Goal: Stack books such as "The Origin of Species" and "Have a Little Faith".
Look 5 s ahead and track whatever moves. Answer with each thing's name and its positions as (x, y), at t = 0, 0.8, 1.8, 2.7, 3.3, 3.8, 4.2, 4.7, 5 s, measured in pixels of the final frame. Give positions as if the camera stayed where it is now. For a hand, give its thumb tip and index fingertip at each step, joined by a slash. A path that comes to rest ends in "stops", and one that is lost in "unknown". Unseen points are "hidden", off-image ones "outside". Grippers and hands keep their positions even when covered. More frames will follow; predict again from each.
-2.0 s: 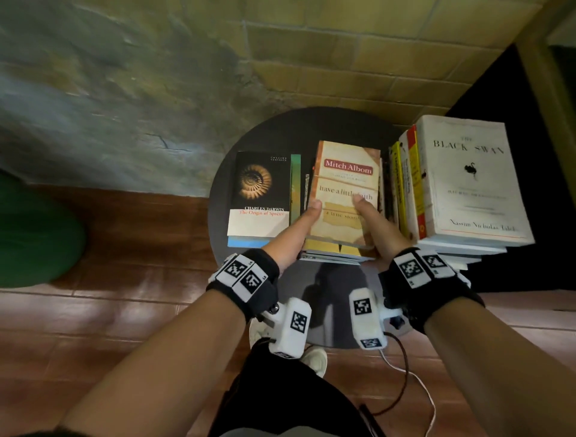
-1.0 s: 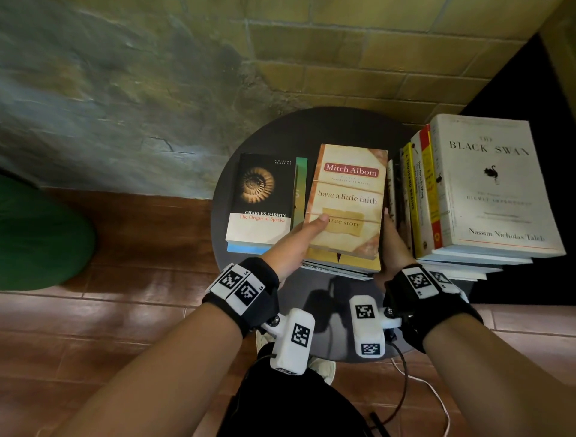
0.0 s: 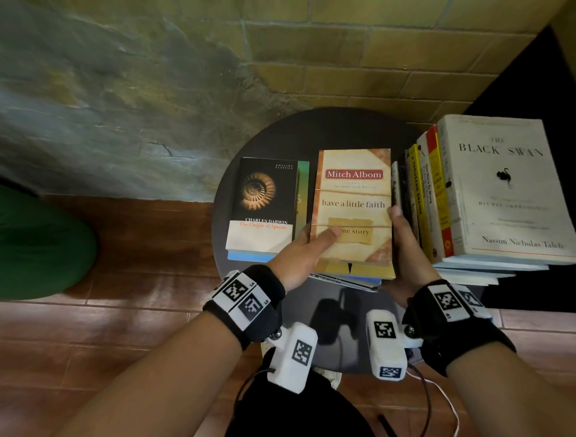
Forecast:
book stack topped by cream Have a Little Faith: (353, 211) (364, 208) (257, 158) (268, 164) (323, 142) (328, 141) (328, 140) stops
book stack with black The Origin of Species and blue bottom book: (265, 207) (265, 207) (265, 207) (264, 251) (310, 230) (322, 231) stops
left hand: (339, 227)/(335, 221) (363, 222)/(355, 217) (245, 178)/(266, 175) (217, 178)/(252, 186) (267, 163)/(298, 174) (274, 174)/(308, 175) (280, 132)/(285, 147) (305, 116)/(286, 122) (293, 122)/(280, 124)
right hand: (394, 207)/(352, 211) (382, 214)/(363, 208) (274, 163)/(265, 163) (312, 160)/(267, 171) (366, 139)/(321, 143) (364, 150)/(326, 155) (393, 106)/(359, 124) (349, 127)/(343, 112) (348, 136)/(347, 114)

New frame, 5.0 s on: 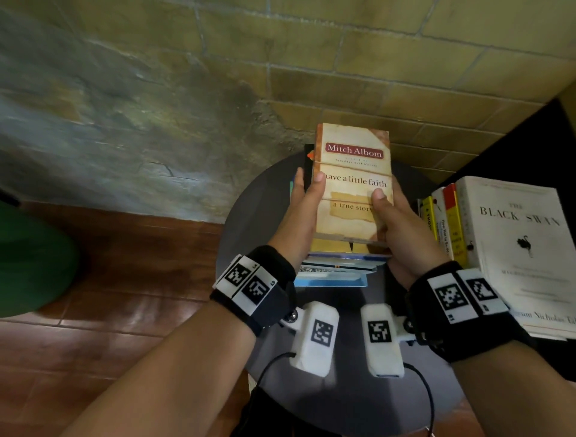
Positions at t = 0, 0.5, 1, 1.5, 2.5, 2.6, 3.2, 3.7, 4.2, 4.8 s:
left hand: (319, 173)/(300, 168) (298, 209)/(332, 213) (317, 273)/(316, 228) (308, 266)/(304, 241) (326, 270)/(306, 233) (328, 271)/(304, 227) (320, 262)/(290, 199) (324, 263)/(291, 198) (348, 258)/(299, 194) (281, 215)/(320, 225)
right hand: (373, 192)/(371, 168) (402, 200)/(358, 198) (367, 273)/(353, 244) (349, 278)/(351, 248) (352, 271)/(357, 238) (350, 272)/(357, 233) (350, 263)/(379, 208) (353, 260)/(376, 211) (370, 236)/(384, 194) (403, 223)/(363, 221)

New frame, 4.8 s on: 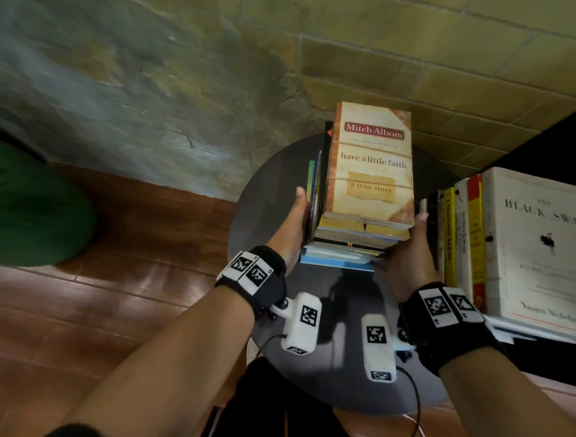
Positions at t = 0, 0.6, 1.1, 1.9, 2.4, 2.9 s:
book stack topped by cream Have a Little Faith: (369, 171) (371, 173) (374, 184) (362, 180) stops
book stack topped by white The Black Swan: (529, 252) (529, 252) (529, 252) (529, 252) (515, 239) (483, 208)
left hand: (299, 188)/(337, 203) (300, 196)/(333, 205) (309, 205)/(347, 215) (408, 316)/(398, 298) (412, 312)/(424, 278) (407, 294)/(392, 247)
right hand: (422, 209)/(381, 203) (395, 215)/(367, 208) (390, 236)/(368, 239) (489, 335)/(502, 334) (475, 325)/(478, 314) (451, 300)/(459, 278)

